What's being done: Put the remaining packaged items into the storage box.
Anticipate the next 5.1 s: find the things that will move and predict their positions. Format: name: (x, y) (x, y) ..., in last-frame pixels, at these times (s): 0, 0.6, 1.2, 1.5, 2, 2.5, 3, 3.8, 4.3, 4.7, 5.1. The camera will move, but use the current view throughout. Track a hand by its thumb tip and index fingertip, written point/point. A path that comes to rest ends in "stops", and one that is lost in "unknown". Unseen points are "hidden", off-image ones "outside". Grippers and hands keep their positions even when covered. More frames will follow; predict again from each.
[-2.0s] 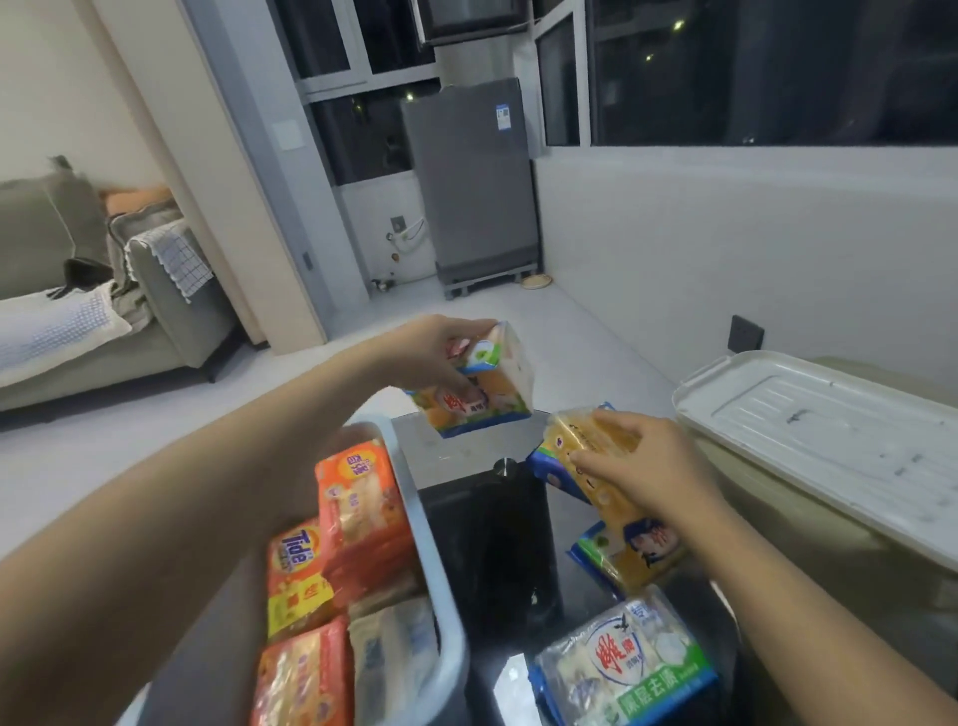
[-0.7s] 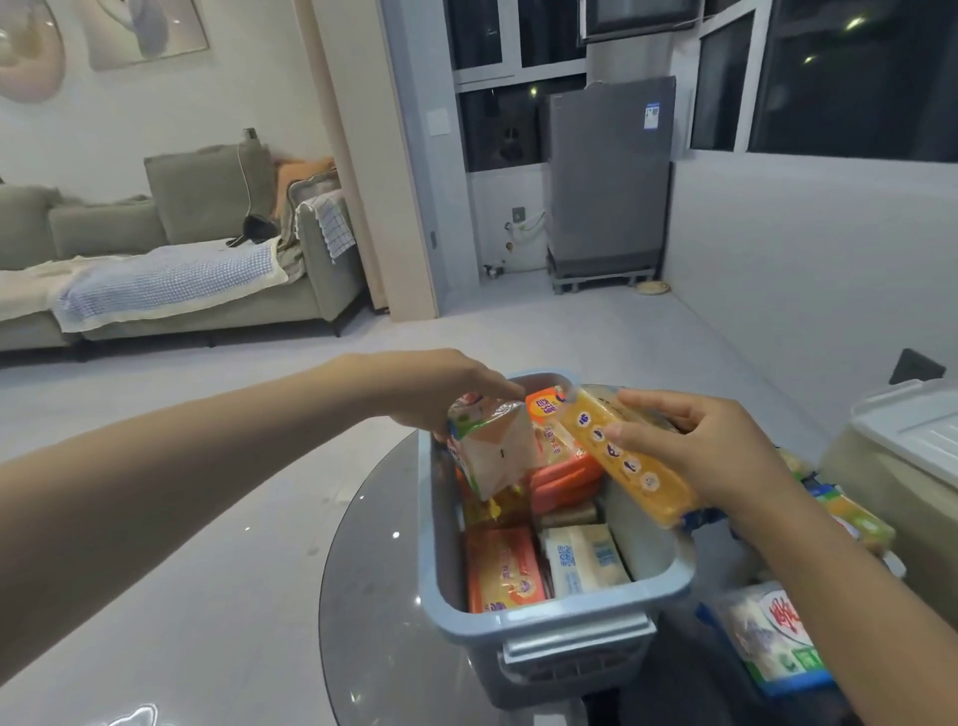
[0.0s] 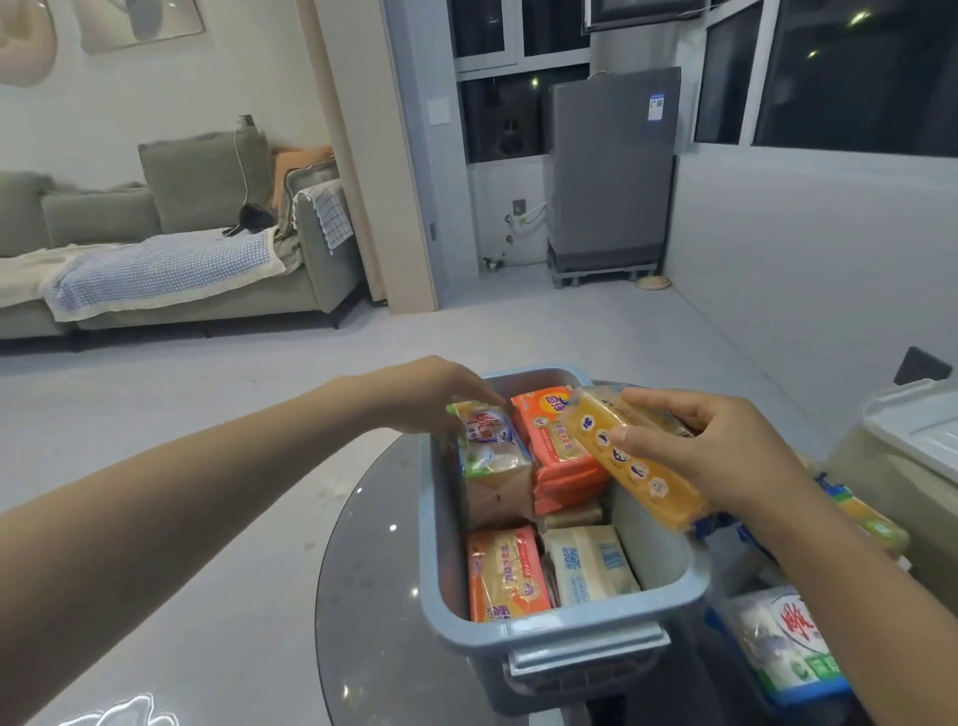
yellow soap pack with barcode: (636, 460) (634, 469) (570, 528) (597, 548) (611, 560) (611, 560) (611, 560) (611, 560) (611, 560) (611, 560) hidden
yellow, green and blue soap pack: (868, 521) (868, 521) (868, 521) (868, 521) (868, 521) (868, 521) (827, 532) (847, 513) (787, 439) (623, 496) (615, 526)
left hand: (465, 427)/(508, 397) (500, 447)/(500, 409) (538, 454)/(542, 464) (569, 518)/(577, 501) (584, 478)/(570, 494) (685, 395)/(691, 438) (726, 422)/(720, 442) (733, 421)/(734, 422) (730, 399)/(721, 380) (605, 467)/(576, 468) (610, 503)/(578, 508)
right hand: (610, 429)/(616, 382) (601, 442)/(611, 385) (567, 444)/(561, 419) (585, 450)/(574, 428) (624, 472)/(602, 458) (778, 482)/(779, 457) (761, 524)/(818, 501) (797, 463)/(829, 444) (774, 374)/(757, 344) (615, 460)/(619, 429) (592, 493)/(598, 442)

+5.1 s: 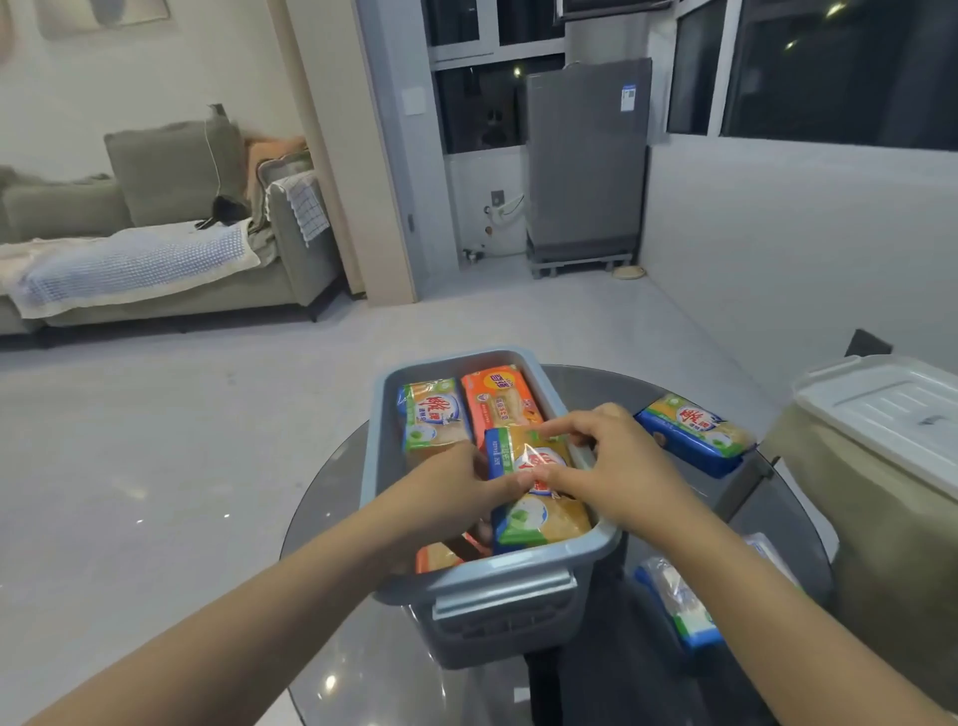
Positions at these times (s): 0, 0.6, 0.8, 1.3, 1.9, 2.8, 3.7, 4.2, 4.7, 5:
white soap pack with green and blue edge: (686, 599) (686, 599) (686, 599) (703, 557) (697, 409) (725, 430) (448, 444) (450, 475) (447, 502) (437, 509)
yellow soap pack with blue sides: (695, 433) (695, 433) (695, 433) (695, 433) (695, 433) (759, 486) (450, 524) (455, 543) hidden hidden
blue plastic storage box: (488, 512) (488, 512) (488, 512) (488, 512) (488, 512) (488, 512) (488, 512) (488, 512) (488, 512) (470, 525)
left hand: (538, 468)/(513, 476) (637, 420)/(631, 386) (745, 492)/(730, 454) (708, 564)/(665, 511) (673, 390)/(650, 371) (720, 435)/(721, 432) (429, 426)/(423, 445) (439, 466)/(413, 475) (428, 479)/(411, 455) (394, 468)/(374, 431)
right hand: (523, 461)/(532, 415) (668, 454)/(659, 445) (730, 516)/(727, 504) (748, 554)/(755, 549) (727, 420)/(753, 410) (747, 421)/(738, 443) (449, 426)/(461, 463) (427, 464)/(462, 483) (437, 482)/(462, 459) (468, 486)/(474, 458)

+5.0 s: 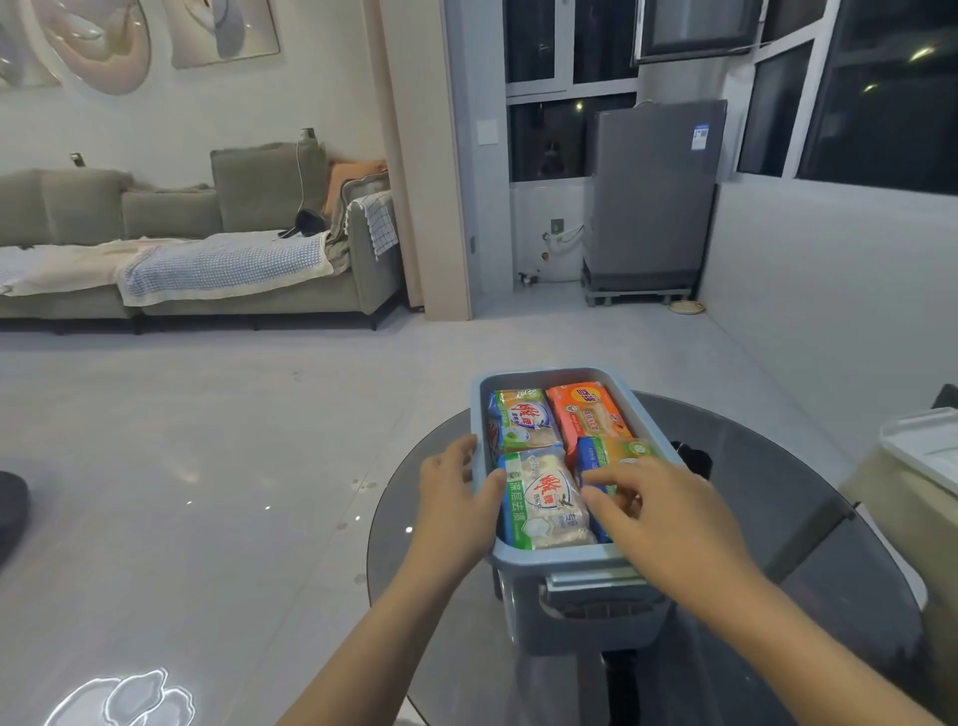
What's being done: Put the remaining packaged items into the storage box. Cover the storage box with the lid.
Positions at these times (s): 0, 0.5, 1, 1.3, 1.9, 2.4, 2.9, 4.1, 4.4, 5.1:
thick double soap pack with green label: (522, 419) (568, 420) (593, 418) (604, 412) (616, 411) (616, 411) (616, 411) hidden hidden hidden
yellow, green and blue soap pack: (614, 458) (723, 434) (746, 407) (740, 381) (775, 379) (775, 379) (775, 379) hidden hidden hidden
white soap pack with green and blue edge: (543, 500) (690, 471) (737, 448) (760, 415) (833, 415) (833, 415) (833, 415) hidden hidden hidden
blue plastic storage box: (576, 516) (645, 489) (669, 469) (674, 444) (676, 452) stops
white box lid with gray handle: (927, 446) (927, 446) (927, 446) (927, 446) outside outside outside (685, 350) (665, 344) (680, 373)
left hand: (500, 460)/(480, 426) (695, 460)/(592, 434) (630, 430)/(610, 439) (669, 417)/(645, 429) (868, 506)/(872, 515) outside (928, 299)/(829, 247) (525, 353)/(512, 347) (528, 369)/(535, 386) (548, 383)/(551, 390)
right hand: (577, 481)/(577, 458) (786, 446)/(803, 429) (786, 450)/(822, 419) (796, 404)/(801, 386) outside outside outside (788, 371)/(827, 348) (777, 381)/(784, 357) (781, 404)/(782, 399)

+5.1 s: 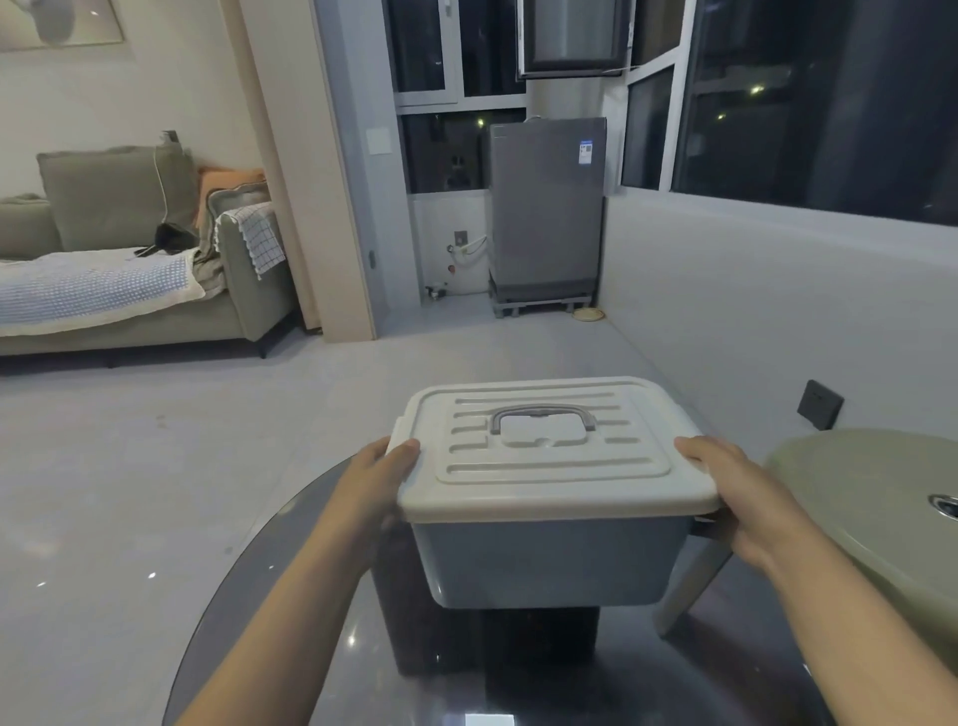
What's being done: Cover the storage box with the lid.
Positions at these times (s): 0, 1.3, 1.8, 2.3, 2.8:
white box lid with gray handle: (548, 443) (476, 448) stops
left hand: (413, 441)/(421, 445) (342, 453)/(345, 457) (340, 451)/(343, 454) (339, 454)/(332, 455) (337, 456)/(341, 461)
right hand: (674, 441)/(676, 433) (609, 429)/(622, 411) (611, 431)/(601, 432) (605, 438)/(599, 435) (611, 431)/(593, 423)

